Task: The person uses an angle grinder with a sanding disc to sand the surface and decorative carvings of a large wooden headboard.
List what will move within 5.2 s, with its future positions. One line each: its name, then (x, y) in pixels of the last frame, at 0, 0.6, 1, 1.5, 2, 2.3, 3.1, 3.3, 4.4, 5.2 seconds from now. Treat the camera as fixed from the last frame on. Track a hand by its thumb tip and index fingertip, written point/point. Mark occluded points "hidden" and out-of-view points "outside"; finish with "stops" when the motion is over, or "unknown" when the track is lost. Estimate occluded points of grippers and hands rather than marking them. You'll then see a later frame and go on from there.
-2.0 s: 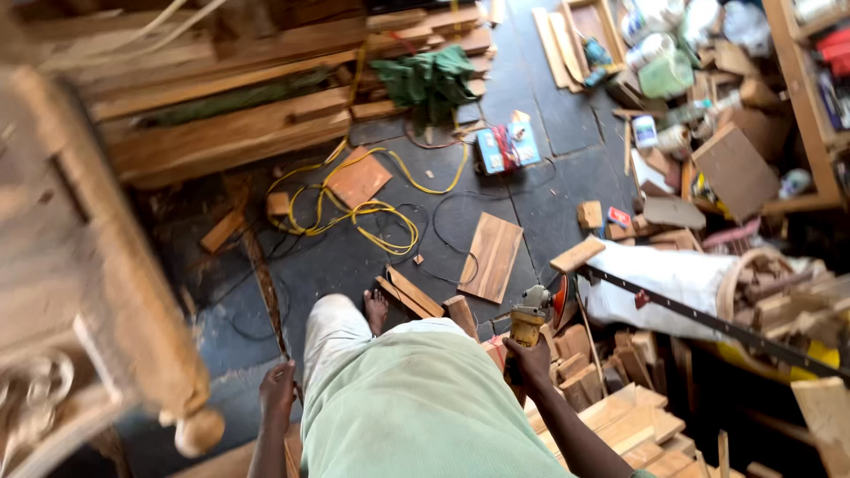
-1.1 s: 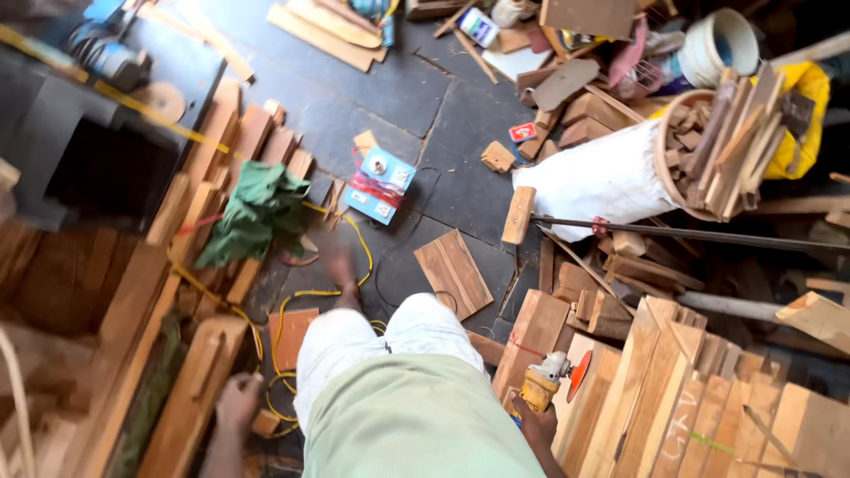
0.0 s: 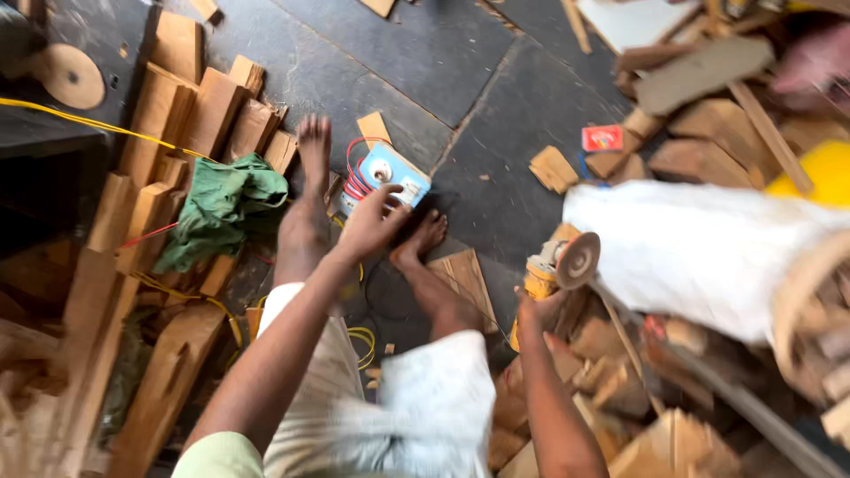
yellow angle grinder with orange sanding disc: (547, 276) (506, 168) (501, 167) (494, 170) (494, 170) (494, 170) (494, 170) hidden hidden hidden
short narrow wooden plank: (205, 8) (205, 8) outside (393, 123) (457, 358) outside outside outside outside outside
left hand: (408, 211)/(400, 191) (334, 93)/(336, 82) (337, 97)/(331, 88) (380, 217)/(390, 198) (395, 340)/(436, 316) outside outside outside outside outside
right hand: (515, 285)/(570, 281) (487, 173)/(529, 173) (477, 183)/(509, 185) (476, 281)/(501, 300) (446, 381)/(452, 364) outside outside outside outside outside

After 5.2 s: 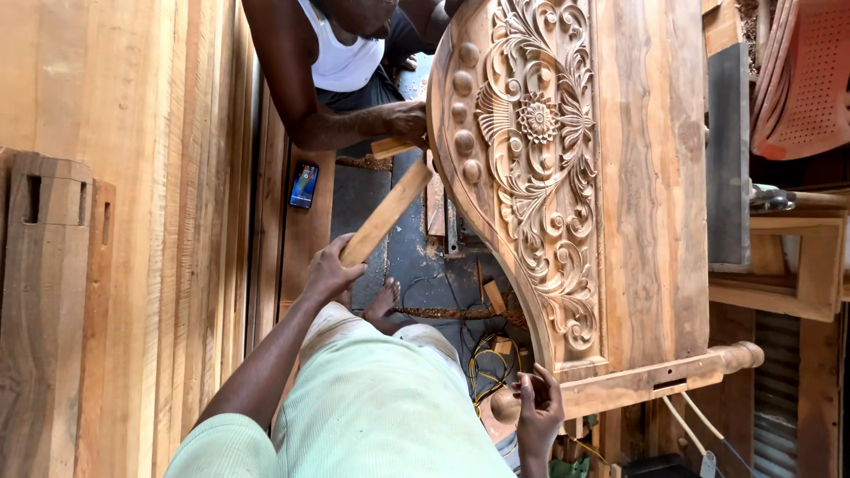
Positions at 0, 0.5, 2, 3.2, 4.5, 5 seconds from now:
short narrow wooden plank: (385, 215) (407, 195) (411, 130) (403, 132) hidden hidden
large carved wooden headboard: (584, 179) (584, 174) (576, 167) (569, 182) (495, 167) (495, 167)
left hand: (364, 269)/(353, 235) (398, 221)/(395, 185) (423, 143)/(422, 127) (396, 89)/(398, 120) (439, 88)/(437, 97) (519, 262)/(505, 229)
right hand: (525, 379)/(535, 365) (535, 350)/(542, 337) (536, 317)/(544, 312) (546, 301)/(528, 300) (512, 289)/(490, 286) (456, 476)/(469, 474)

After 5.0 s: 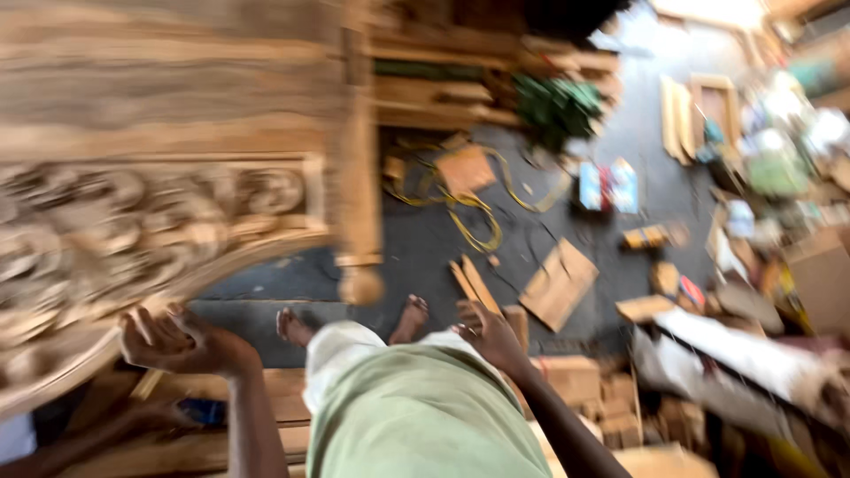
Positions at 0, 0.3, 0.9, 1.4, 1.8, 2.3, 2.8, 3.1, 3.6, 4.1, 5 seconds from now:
yellow angle grinder with orange sanding disc: (648, 238) (648, 238) (648, 238) (648, 238) (648, 238) (666, 251) (683, 233) (675, 202) (592, 186) (522, 110) (472, 75)
left hand: (169, 305)/(121, 326) (386, 219)/(365, 206) (583, 127)/(587, 110) (656, 273)/(642, 260) (679, 315)/(673, 296) (689, 303)/(672, 287) (667, 320)/(640, 306) (624, 247)/(611, 253) (594, 211)/(568, 193) (565, 94)/(506, 95) (538, 51)/(478, 63)
right hand: (453, 328)/(461, 303) (513, 345)/(520, 332) (561, 403)/(561, 409) (674, 305)/(667, 308) (637, 254)/(632, 268) (646, 262)/(650, 263) (661, 253)/(669, 255) (674, 238)/(660, 235) (627, 230)/(573, 219) (610, 123)/(566, 108) (560, 130)/(534, 90)

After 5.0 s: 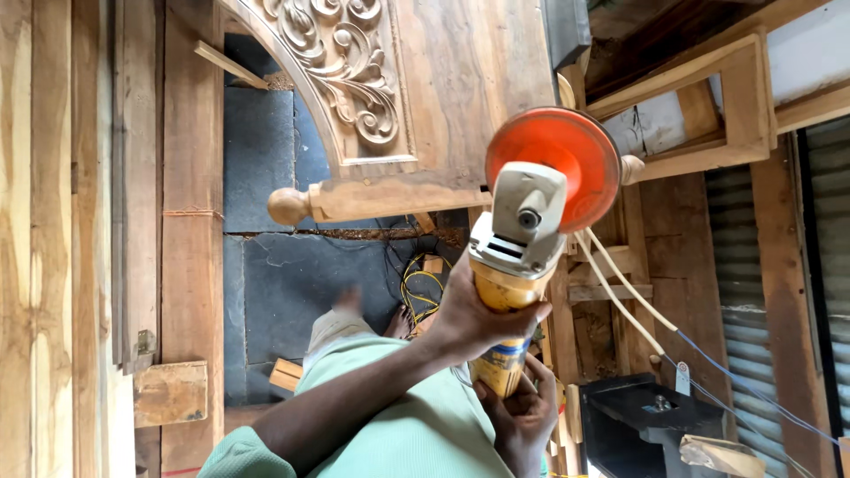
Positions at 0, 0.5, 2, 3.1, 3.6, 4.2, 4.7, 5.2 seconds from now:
yellow angle grinder with orange sanding disc: (515, 272) (419, 268) outside outside outside outside stops
left hand: (541, 313)/(520, 259) (428, 283)/(462, 251) outside outside outside outside stops
right hand: (482, 386)/(519, 354) (476, 432)/(480, 409) outside outside outside outside outside outside

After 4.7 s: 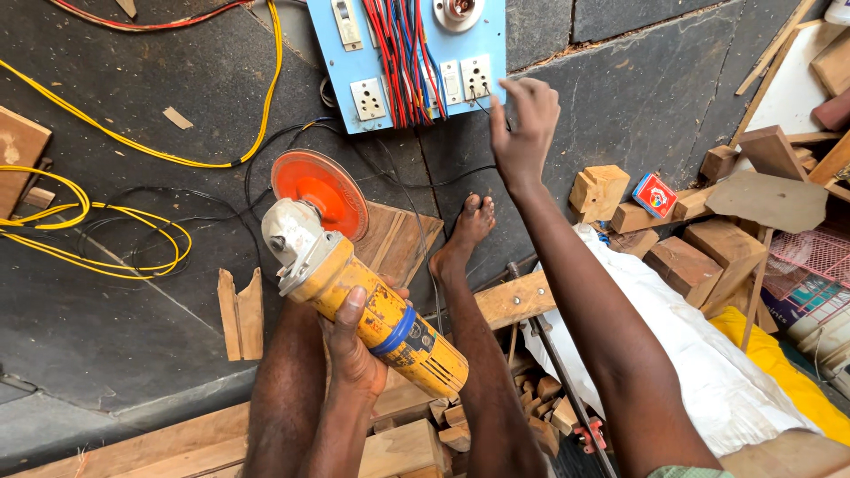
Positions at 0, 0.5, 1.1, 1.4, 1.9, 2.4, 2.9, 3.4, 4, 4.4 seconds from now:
yellow angle grinder with orange sanding disc: (349, 292) (351, 291) (353, 287) (351, 286) (353, 287) (341, 289) outside hidden hidden hidden
left hand: (359, 296)/(367, 272) (360, 294)/(368, 272) (362, 289)/(371, 269) (360, 288)/(370, 268) (362, 287)/(372, 268) (347, 296)/(350, 269) unknown
right hand: (492, 99)/(499, 84) (479, 91)/(510, 94) (477, 108)/(474, 98) (477, 101)/(480, 93) (471, 100)/(479, 94) (484, 219)/(488, 198) outside unknown

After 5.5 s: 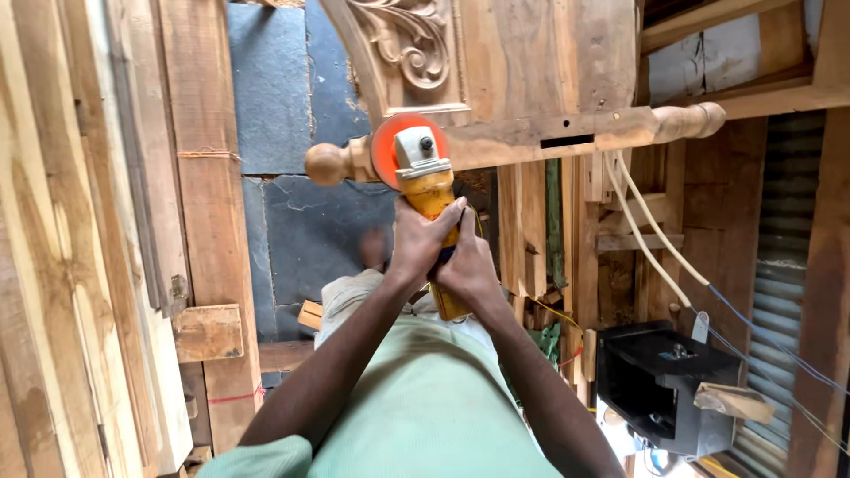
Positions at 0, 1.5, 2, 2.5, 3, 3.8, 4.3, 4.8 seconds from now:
yellow angle grinder with orange sanding disc: (426, 193) (566, 163) (443, 181) (496, 180) (610, 167) (477, 184) (642, 163) (483, 178)
left hand: (462, 202)/(440, 199) (595, 186)/(542, 175) (479, 188)/(461, 186) (535, 193)/(518, 186) (641, 189)/(585, 175) (518, 191)/(501, 183) (669, 186)/(616, 172) (522, 185)/(504, 179)
right hand: (429, 254)/(461, 211) (540, 218)/(581, 185) (444, 242)/(472, 195) (493, 239)/(522, 202) (577, 211)/(617, 184) (488, 248)/(509, 198) (603, 204)/(647, 180) (487, 242)/(513, 187)

